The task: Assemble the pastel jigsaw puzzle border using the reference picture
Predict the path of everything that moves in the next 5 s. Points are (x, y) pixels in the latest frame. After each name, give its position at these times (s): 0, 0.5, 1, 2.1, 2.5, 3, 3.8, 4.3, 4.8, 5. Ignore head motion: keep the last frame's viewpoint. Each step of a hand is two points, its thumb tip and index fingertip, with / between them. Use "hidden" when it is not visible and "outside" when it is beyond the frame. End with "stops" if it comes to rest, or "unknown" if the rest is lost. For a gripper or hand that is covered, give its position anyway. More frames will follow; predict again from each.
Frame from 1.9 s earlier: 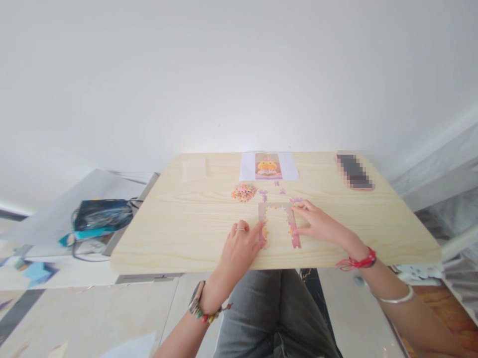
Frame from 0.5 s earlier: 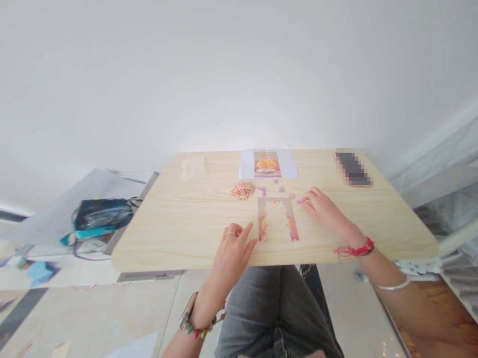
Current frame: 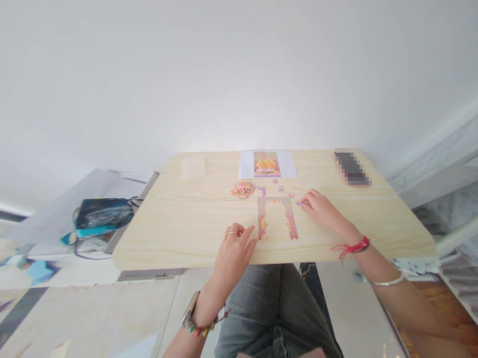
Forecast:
small mauve puzzle piece: (292, 195) (292, 194) (280, 232) (263, 239) (262, 241) stops
left hand: (253, 239)/(255, 227) (250, 238)/(252, 227) (251, 240)/(254, 230) (252, 243)/(256, 236) (254, 245)/(261, 238) (255, 245)/(262, 241) (249, 235)/(254, 232) (249, 233)/(254, 229) stops
right hand: (303, 204)/(302, 206) (292, 195)/(292, 197) (280, 232)/(282, 233) (266, 243)/(269, 241) (266, 242)/(266, 241) (265, 242)/(266, 243) (286, 205)/(283, 208) (307, 197)/(304, 198) (299, 201)/(299, 204) (298, 195)/(298, 197)

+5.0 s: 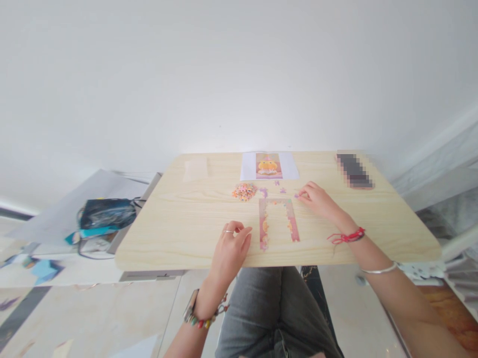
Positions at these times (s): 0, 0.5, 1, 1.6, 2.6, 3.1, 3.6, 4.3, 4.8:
purple puzzle corner piece: (297, 196) (296, 199) (296, 200) (295, 195) (297, 201) (298, 210) (276, 249) (266, 252) (265, 251)
left hand: (248, 235)/(253, 230) (247, 236)/(252, 231) (245, 235)/(250, 231) (244, 234)/(249, 230) (245, 236)/(250, 231) (246, 237)/(251, 232) (252, 242)/(257, 238) (256, 248)/(262, 244) (259, 249)/(264, 248)
right hand: (300, 197)/(299, 199) (298, 200)/(298, 203) (298, 201)/(298, 203) (297, 197)/(297, 199) (300, 202)/(299, 205) (300, 213)/(300, 216) (277, 251)/(278, 255) (267, 252)/(267, 253) (267, 253)/(265, 253)

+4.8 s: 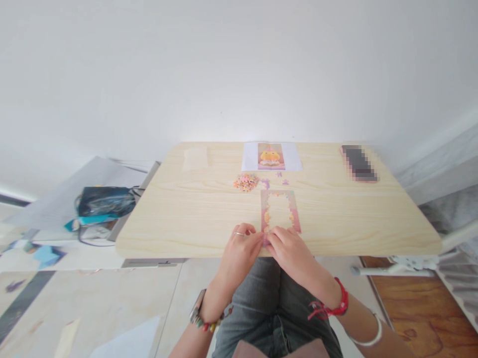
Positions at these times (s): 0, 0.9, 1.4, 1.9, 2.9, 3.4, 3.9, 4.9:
purple puzzle edge piece: (285, 182) (285, 182) (285, 182) (284, 183) (276, 243) stops
right hand: (268, 243)/(266, 243) (294, 211)/(289, 216) (290, 186)/(289, 186) (287, 184)/(287, 186) (280, 243)/(281, 246) (276, 243)/(278, 248) (276, 243)/(276, 246) (279, 190)/(273, 190)

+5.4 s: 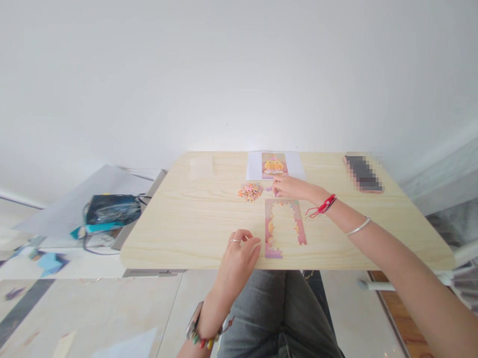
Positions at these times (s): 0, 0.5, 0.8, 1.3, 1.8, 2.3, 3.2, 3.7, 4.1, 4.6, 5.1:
long purple puzzle edge piece: (269, 189) (269, 189) (269, 189) (269, 189) (270, 189) (284, 248) (285, 253) stops
small lilac puzzle piece: (284, 184) (284, 184) (284, 184) (284, 184) (284, 184) (284, 184) (284, 184) (284, 184) (284, 182) (295, 188) (295, 191)
left hand: (255, 246)/(261, 243) (259, 248)/(264, 245) (262, 248)/(266, 245) (261, 248)/(266, 247) (259, 248)/(264, 246) (270, 258)/(277, 253) (275, 261)/(282, 257) (277, 260)/(282, 259) (272, 257)/(280, 250) (271, 257)/(278, 249) (280, 262)/(287, 257)

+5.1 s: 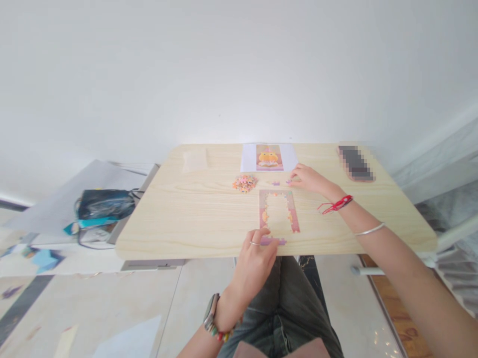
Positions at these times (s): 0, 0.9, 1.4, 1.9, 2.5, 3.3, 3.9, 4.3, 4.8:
small purple puzzle piece: (276, 183) (276, 183) (276, 183) (276, 183) (276, 183) (277, 183) (281, 180) (296, 215) (296, 239)
small lilac puzzle piece: (289, 182) (291, 202) (289, 240) stops
right hand: (289, 184)/(289, 182) (294, 202)/(293, 203) (292, 242)/(294, 242) (289, 241)/(293, 242) (288, 243)/(287, 247) (281, 187)/(277, 190) (281, 182)/(283, 185) (295, 218)/(297, 218) (296, 240)/(296, 240)

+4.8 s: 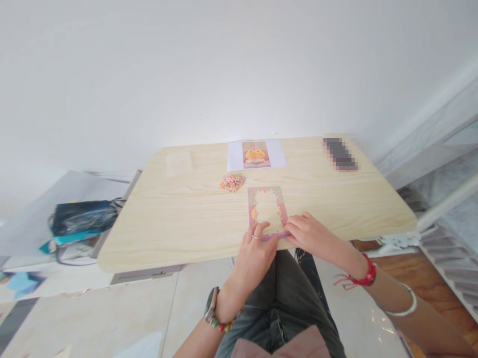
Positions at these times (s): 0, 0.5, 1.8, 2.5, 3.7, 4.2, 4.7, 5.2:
pink puzzle piece: hidden hidden hidden (243, 179) (284, 220) (287, 228) stops
left hand: (273, 244)/(279, 241) (276, 243)/(284, 237) (226, 195)/(229, 184) (228, 200)/(231, 190) (279, 218)/(281, 224) (281, 227)/(285, 227) (279, 239)/(283, 238) (280, 238)/(284, 234)
right hand: (287, 234)/(287, 234) (287, 234)/(287, 239) (246, 185)/(238, 188) (241, 181)/(244, 182) (289, 221)/(284, 223) (291, 230)/(291, 232) stops

